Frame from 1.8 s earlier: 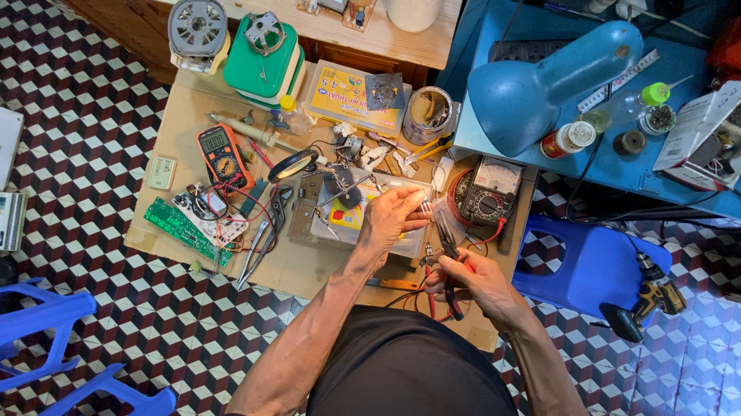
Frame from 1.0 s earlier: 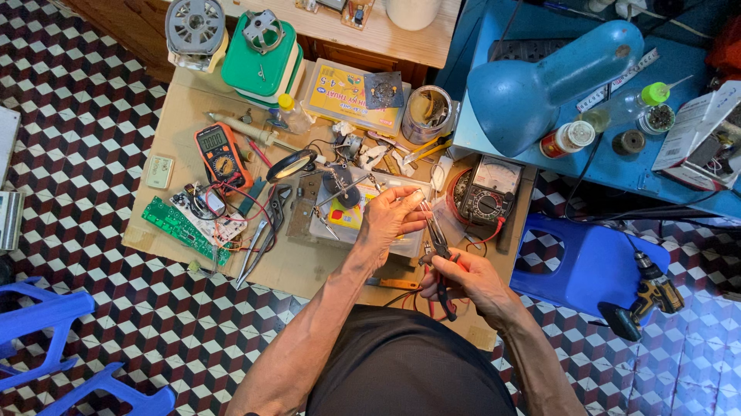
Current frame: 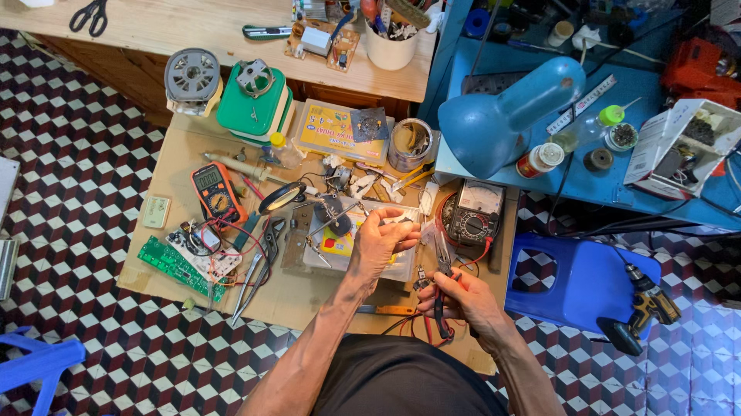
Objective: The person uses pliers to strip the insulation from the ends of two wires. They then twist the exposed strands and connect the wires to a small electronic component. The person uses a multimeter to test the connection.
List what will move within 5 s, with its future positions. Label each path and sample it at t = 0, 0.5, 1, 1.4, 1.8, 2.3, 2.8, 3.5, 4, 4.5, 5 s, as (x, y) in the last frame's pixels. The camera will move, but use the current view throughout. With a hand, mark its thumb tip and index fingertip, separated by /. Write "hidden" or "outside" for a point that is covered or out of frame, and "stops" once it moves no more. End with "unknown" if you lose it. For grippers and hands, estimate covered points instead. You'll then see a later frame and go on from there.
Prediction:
red-and-black needle-nose pliers: (442, 267) (469, 238) (456, 230) (455, 232) (456, 234) (455, 232) (457, 279) (458, 293) (458, 303) stops
small black three-legged transistor: (410, 221) (421, 218) (430, 226) (429, 226) (428, 227) (428, 226) (416, 219) (374, 302) (377, 251) (384, 243) (382, 244)
left hand: (406, 223)/(401, 214) (411, 224)/(410, 211) (417, 228)/(423, 221) (416, 225)/(423, 224) (416, 226)/(421, 226) (417, 226)/(423, 223) (404, 220)/(409, 213) (364, 294)/(370, 293) (367, 238)/(362, 232) (377, 224)/(382, 228) (382, 227)/(385, 235)
right hand: (441, 274)/(431, 281) (448, 244)/(446, 238) (433, 239)/(437, 231) (432, 239)/(435, 231) (431, 240)/(434, 233) (431, 242)/(436, 230) (449, 293)/(448, 293) (431, 304)/(426, 303) (397, 253)/(392, 254) (402, 244)/(395, 244) (402, 249)/(395, 248)

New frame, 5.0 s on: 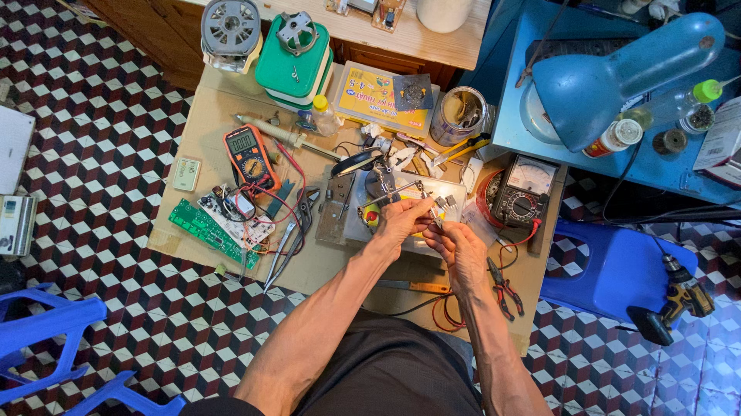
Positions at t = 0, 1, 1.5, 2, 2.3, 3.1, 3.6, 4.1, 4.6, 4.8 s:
red-and-black needle-nose pliers: (501, 288) (501, 288) (501, 288) (501, 288) (501, 288) (491, 285) (459, 282) (414, 262) (413, 254) (412, 255)
black multimeter probe: hidden hidden hidden (380, 275) (384, 270) (378, 267) (402, 226) (392, 216) stops
red multimeter probe: (463, 295) (463, 295) (463, 295) (455, 286) (460, 276) (440, 285) stops
left hand: (429, 201)/(430, 209) (429, 199)/(433, 207) (410, 238)/(419, 239) (377, 285)/(365, 276) (383, 274)/(376, 271) (393, 262)/(394, 265) (424, 233)/(421, 234) (418, 227)/(416, 228) (417, 225)/(415, 232) (416, 219)/(410, 228)
right hand: (450, 225)/(442, 224) (454, 220)/(442, 220) (518, 274)/(504, 285) (451, 285)/(460, 287) (455, 283)/(463, 278) (481, 299)/(491, 293) (435, 288)/(424, 300) (396, 272)/(397, 272) (394, 265)/(397, 266) (397, 264)/(400, 266)

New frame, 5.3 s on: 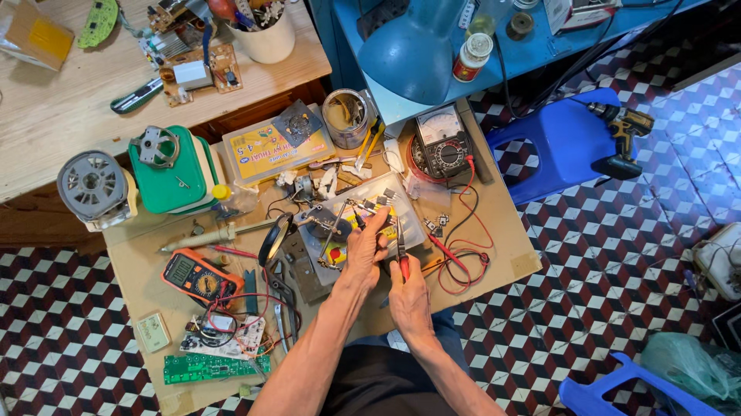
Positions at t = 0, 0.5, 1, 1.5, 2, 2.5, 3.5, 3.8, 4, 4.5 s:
red-and-black needle-nose pliers: (402, 253) (402, 251) (429, 271) (466, 211) (490, 234) stops
black multimeter probe: (359, 221) (359, 219) (361, 231) (370, 266) (401, 267) (390, 242) stops
red multimeter probe: (443, 250) (443, 250) (443, 250) (443, 250) (455, 239) (418, 216) stops
left hand: (384, 211)/(376, 222) (385, 210)/(381, 218) (378, 214)/(383, 223) (379, 251)/(380, 249) (392, 246)/(394, 242) (394, 233)/(380, 222) stops
right hand: (394, 263)/(400, 258) (395, 261)/(400, 258) (423, 278)/(424, 278) (455, 239)/(459, 224) (461, 240)/(455, 237) (414, 207)/(408, 210) (409, 215)/(396, 204) stops

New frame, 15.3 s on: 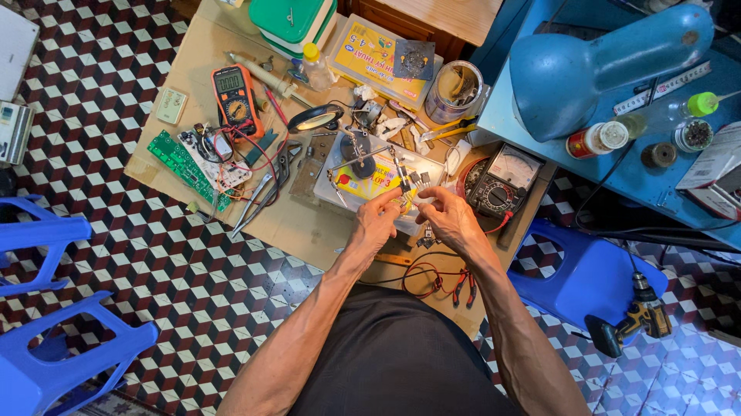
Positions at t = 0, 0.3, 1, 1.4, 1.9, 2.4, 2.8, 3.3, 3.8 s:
black multimeter probe: (395, 213) (391, 232) (424, 232) (436, 205) (425, 207) stops
red multimeter probe: (426, 203) (440, 227) (409, 249) (386, 228) (393, 219) stops
left hand: (396, 207)/(400, 191) (395, 214)/(400, 212) (395, 219)/(407, 215) (392, 209)/(395, 216) (400, 209)/(405, 204) stops
right hand: (422, 205)/(421, 197) (433, 212)/(434, 216) (422, 233)/(411, 226) (443, 203)/(439, 216) (425, 208)/(414, 197) stops

